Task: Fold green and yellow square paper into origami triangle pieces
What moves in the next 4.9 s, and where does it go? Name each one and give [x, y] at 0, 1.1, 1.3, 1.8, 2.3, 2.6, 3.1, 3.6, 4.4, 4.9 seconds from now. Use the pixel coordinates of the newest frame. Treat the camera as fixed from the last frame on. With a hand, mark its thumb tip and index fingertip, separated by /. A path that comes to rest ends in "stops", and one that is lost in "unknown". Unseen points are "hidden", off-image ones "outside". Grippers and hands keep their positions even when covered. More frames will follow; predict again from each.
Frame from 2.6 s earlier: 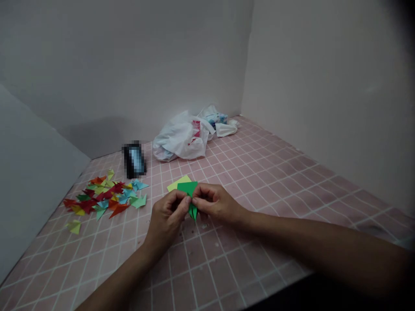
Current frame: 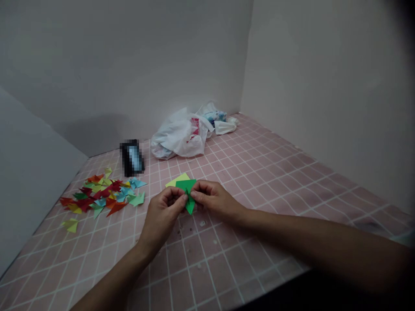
left hand: [189, 195]/[187, 199] [190, 198]/[188, 201] [191, 198]/[188, 202] [195, 201]/[190, 198] [193, 198]/[190, 198] [194, 201]/[188, 200] [188, 195]/[185, 200] [188, 196]/[187, 201] [190, 201]/[188, 201] [194, 200]/[186, 193]
right hand: [189, 194]/[194, 199] [191, 197]/[195, 202] [192, 198]/[196, 202] [195, 199]/[197, 202] [195, 192]/[199, 200] [193, 190]/[199, 200] [192, 191]/[196, 201] [190, 195]/[196, 202] [192, 193]/[198, 202] [194, 187]/[202, 196]

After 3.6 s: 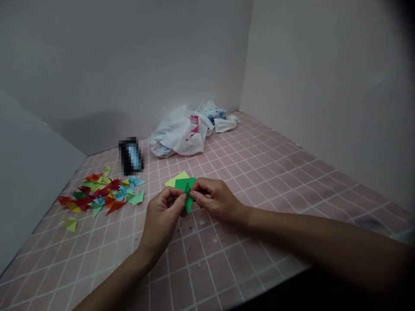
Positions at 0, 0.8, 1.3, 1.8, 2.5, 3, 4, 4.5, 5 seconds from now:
left hand: [188, 194]/[186, 200] [190, 199]/[187, 200] [193, 198]/[186, 192] [191, 194]/[187, 186] [193, 197]/[189, 197] [190, 194]/[184, 194] [188, 190]/[186, 190] [189, 191]/[187, 199] [192, 195]/[191, 198]
right hand: [190, 194]/[195, 201] [192, 191]/[198, 200] [194, 186]/[201, 194] [193, 181]/[201, 189] [191, 188]/[195, 191] [189, 196]/[193, 195] [189, 195]/[195, 198] [188, 193]/[194, 196] [188, 186]/[194, 186]

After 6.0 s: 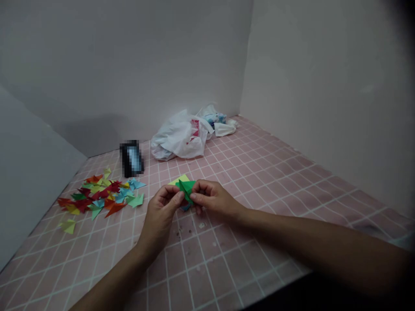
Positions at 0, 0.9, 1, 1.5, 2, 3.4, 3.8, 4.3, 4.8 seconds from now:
left hand: [185, 192]/[182, 194] [188, 193]/[186, 197] [187, 194]/[186, 199] [188, 194]/[186, 203] [189, 195]/[183, 200] [185, 193]/[182, 196] [186, 193]/[177, 188] [187, 196]/[182, 188] [186, 195]/[182, 191]

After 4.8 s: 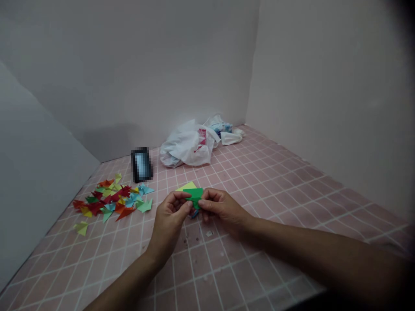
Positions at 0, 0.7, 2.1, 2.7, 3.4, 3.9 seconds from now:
left hand: [194, 202]/[190, 198] [190, 201]/[189, 201] [195, 199]/[193, 208] [183, 191]/[184, 205] [194, 199]/[191, 209] [202, 214]/[200, 216]

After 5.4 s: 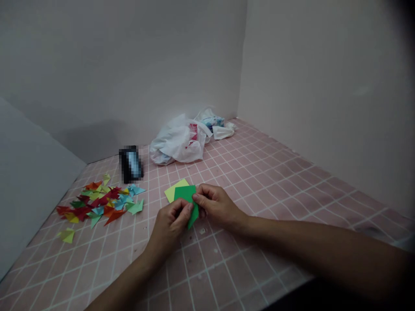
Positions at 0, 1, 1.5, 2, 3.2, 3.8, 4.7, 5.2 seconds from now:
left hand: [193, 204]/[193, 217] [194, 205]/[189, 216] [196, 206]/[188, 216] [189, 201]/[192, 213] [188, 198]/[188, 209] [189, 200]/[187, 210] [189, 200]/[186, 208] [187, 201]/[184, 209]
right hand: [189, 195]/[198, 204] [193, 185]/[196, 203] [190, 193]/[197, 205] [191, 191]/[199, 204] [192, 188]/[199, 200] [190, 204]/[192, 204] [193, 199]/[194, 204] [193, 197]/[193, 204]

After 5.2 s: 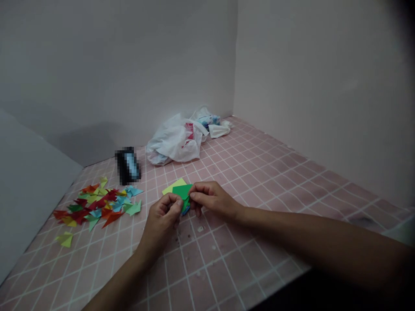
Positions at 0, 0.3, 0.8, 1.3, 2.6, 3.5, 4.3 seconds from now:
right hand: [189, 196]/[190, 202] [185, 194]/[189, 201] [183, 203]/[189, 206] [184, 203]/[187, 205] [190, 203]/[191, 206] [185, 205]/[190, 206] [185, 198]/[189, 200]

